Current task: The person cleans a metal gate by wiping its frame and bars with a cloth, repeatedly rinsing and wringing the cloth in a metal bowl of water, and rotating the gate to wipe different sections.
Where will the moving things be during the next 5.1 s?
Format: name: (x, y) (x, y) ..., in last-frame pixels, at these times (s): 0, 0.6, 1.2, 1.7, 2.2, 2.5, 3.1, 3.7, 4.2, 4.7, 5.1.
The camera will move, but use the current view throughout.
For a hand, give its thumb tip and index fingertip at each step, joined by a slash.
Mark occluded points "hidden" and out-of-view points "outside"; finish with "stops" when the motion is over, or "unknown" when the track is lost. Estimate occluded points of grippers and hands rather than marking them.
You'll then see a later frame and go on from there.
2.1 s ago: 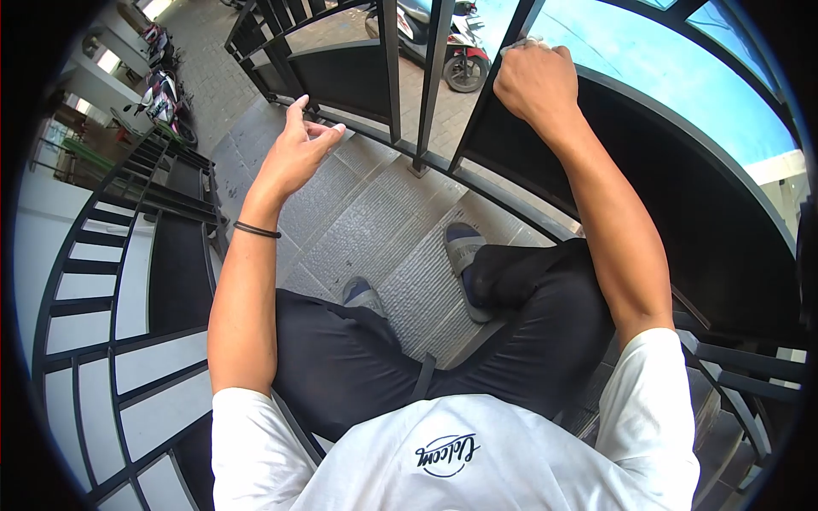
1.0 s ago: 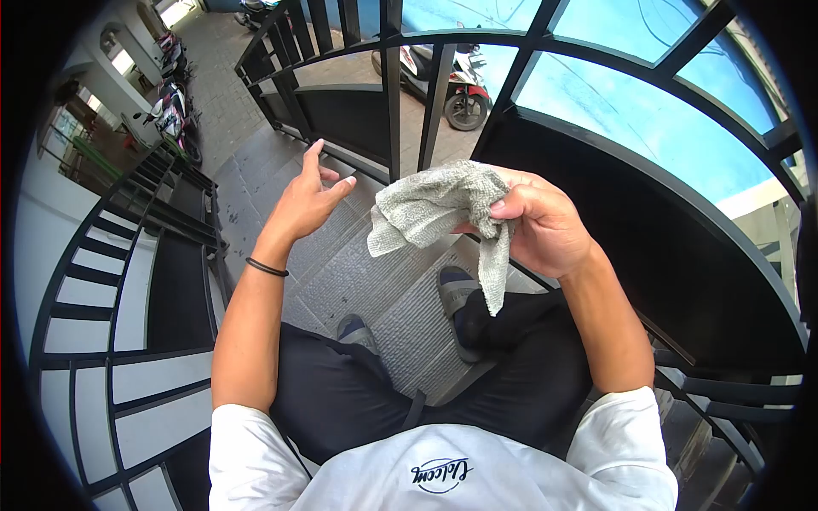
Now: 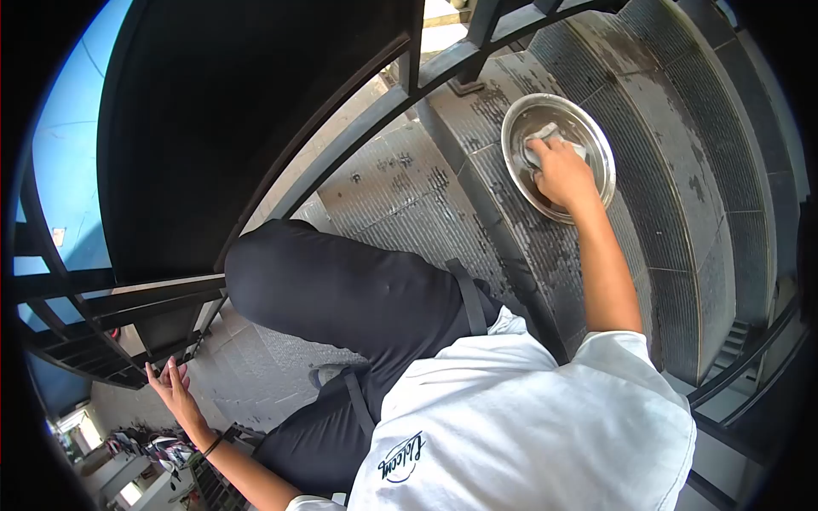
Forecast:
grey cleaning cloth: (547, 141) (539, 149) (584, 135) (572, 149) (564, 156) (580, 148) (562, 143) (596, 142) (597, 142) (597, 146) (617, 118)
left hand: (167, 361)/(151, 357) (311, 161)/(258, 99) (570, 144)/(570, 137) (561, 107)/(563, 126) (572, 121)/(576, 135) (567, 117)/(563, 130) (545, 162)/(543, 126) (597, 131)/(590, 123) (574, 115)/(576, 131) (628, 143)/(577, 103) (567, 163)/(557, 135)
right hand: (546, 165)/(536, 139) (541, 146)/(553, 143) (601, 112)/(584, 107) (603, 121)/(584, 137) (592, 110)/(576, 130) (611, 118)/(601, 132) (569, 148)/(570, 143) (584, 146)/(582, 128) (636, 105)/(619, 136) (599, 117)/(574, 113) (593, 105)/(599, 114)

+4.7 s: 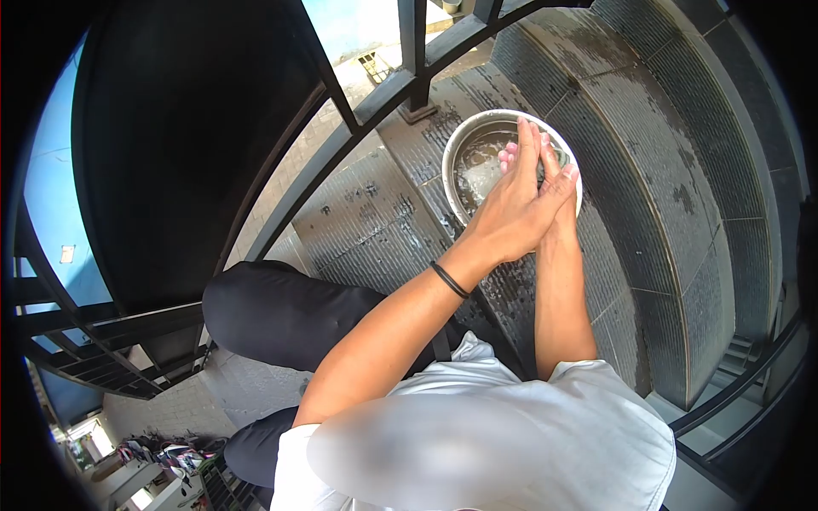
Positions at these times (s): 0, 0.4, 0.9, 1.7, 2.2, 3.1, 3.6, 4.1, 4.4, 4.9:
grey cleaning cloth: (542, 171) (563, 136) (532, 157) (422, 150) (350, 152) (250, 183) (275, 148) (248, 198) (246, 210) (230, 241)
left hand: (569, 169)/(515, 125) (505, 196)/(495, 164) (504, 241)/(498, 209) (496, 250)/(487, 213) (322, 235)/(294, 206) (267, 275)/(235, 238) (254, 289)/(218, 252) (244, 309)/(209, 274) (243, 319)/(210, 283) (232, 323)/(201, 292)
right hand: (545, 136)/(523, 132) (531, 126)/(541, 135) (529, 100)/(523, 142) (491, 115)/(516, 146) (354, 160)/(355, 140) (257, 191)/(247, 182) (290, 139)/(269, 136) (260, 192)/(243, 185) (256, 204)/(239, 200) (237, 235)/(224, 231)

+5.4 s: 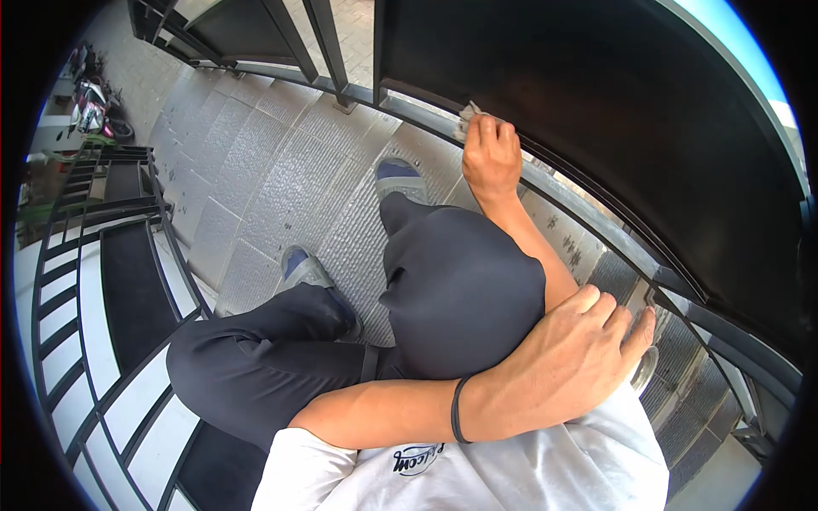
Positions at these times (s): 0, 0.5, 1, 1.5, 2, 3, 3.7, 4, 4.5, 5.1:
grey cleaning cloth: (469, 121) (533, 161) (403, 89) (456, 115) (371, 97) (376, 93) (649, 254) (670, 374) (641, 398) (624, 385)
left hand: (612, 355)/(639, 306) (633, 377)/(652, 313) (651, 344)/(671, 248) (642, 365)/(668, 281) (633, 339)/(640, 221) (632, 349)/(648, 240) (625, 358)/(642, 265) (666, 339)/(689, 284) (684, 363)/(700, 322) (680, 358)/(693, 328)
right hand: (475, 129)/(478, 118) (544, 175)/(546, 153) (412, 109)/(411, 104) (464, 126)/(466, 114) (380, 96)/(383, 94) (396, 114)/(401, 108) (651, 255)/(648, 237) (674, 387)/(682, 357) (641, 400)/(647, 390) (625, 394)/(629, 393)

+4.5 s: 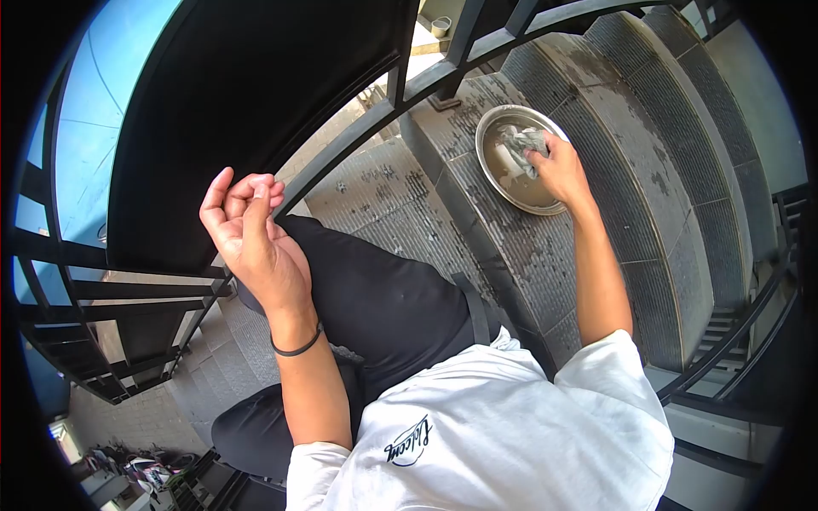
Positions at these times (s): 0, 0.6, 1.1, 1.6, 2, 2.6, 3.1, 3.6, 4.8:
grey cleaning cloth: (527, 146) (516, 161) (521, 168) (528, 171) (542, 160) (544, 136) (540, 145) (549, 144) (578, 111)
left hand: (251, 185)/(230, 166) (368, 123)/(342, 105) (383, 122)/(359, 100) (388, 122)/(360, 100) (401, 120)/(373, 98) (537, 129)/(543, 137) (531, 109)/(543, 164) (520, 97)/(521, 122) (493, 117)/(485, 69)
right hand: (525, 147)/(523, 134) (528, 162)/(534, 156) (527, 171)/(530, 169) (533, 155)/(533, 152) (547, 140)/(548, 140) (574, 120)/(576, 121) (528, 128)/(527, 134) (560, 101)/(551, 125) (591, 92)/(577, 89)

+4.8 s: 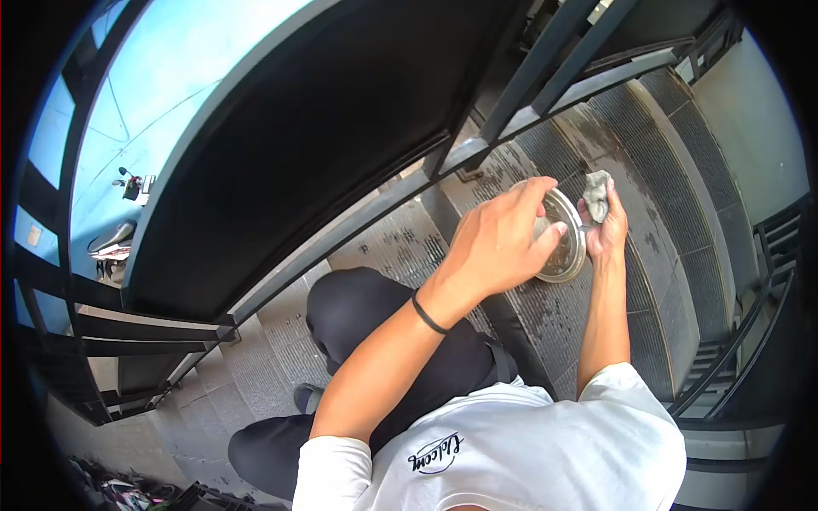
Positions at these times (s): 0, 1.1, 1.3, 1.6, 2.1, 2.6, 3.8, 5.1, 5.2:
grey cleaning cloth: (596, 195) hidden hidden hidden hidden outside outside outside outside

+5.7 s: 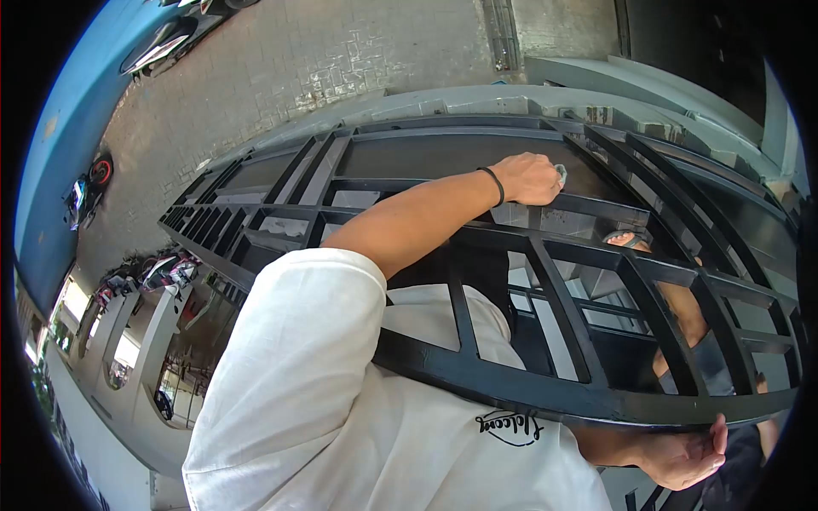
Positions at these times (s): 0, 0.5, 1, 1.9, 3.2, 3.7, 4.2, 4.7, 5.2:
grey cleaning cloth: (560, 175) (400, 164) (357, 167) (627, 190) (653, 202) (650, 301) outside (379, 493) (354, 462)
left hand: (562, 182)/(543, 183) (395, 171)/(391, 169) (353, 166)/(348, 167) (633, 195)/(614, 194) (661, 189)/(647, 189) (672, 324)/(622, 263) outside (352, 499)/(350, 495) (324, 482)/(318, 477)
right hand: (719, 459)/(730, 424) (727, 452)/(732, 418) (728, 450)/(730, 417) (700, 480)/(718, 427) (695, 475)/(712, 434) (701, 459)/(714, 437) outside (409, 492)/(398, 480) (382, 454)/(367, 438)

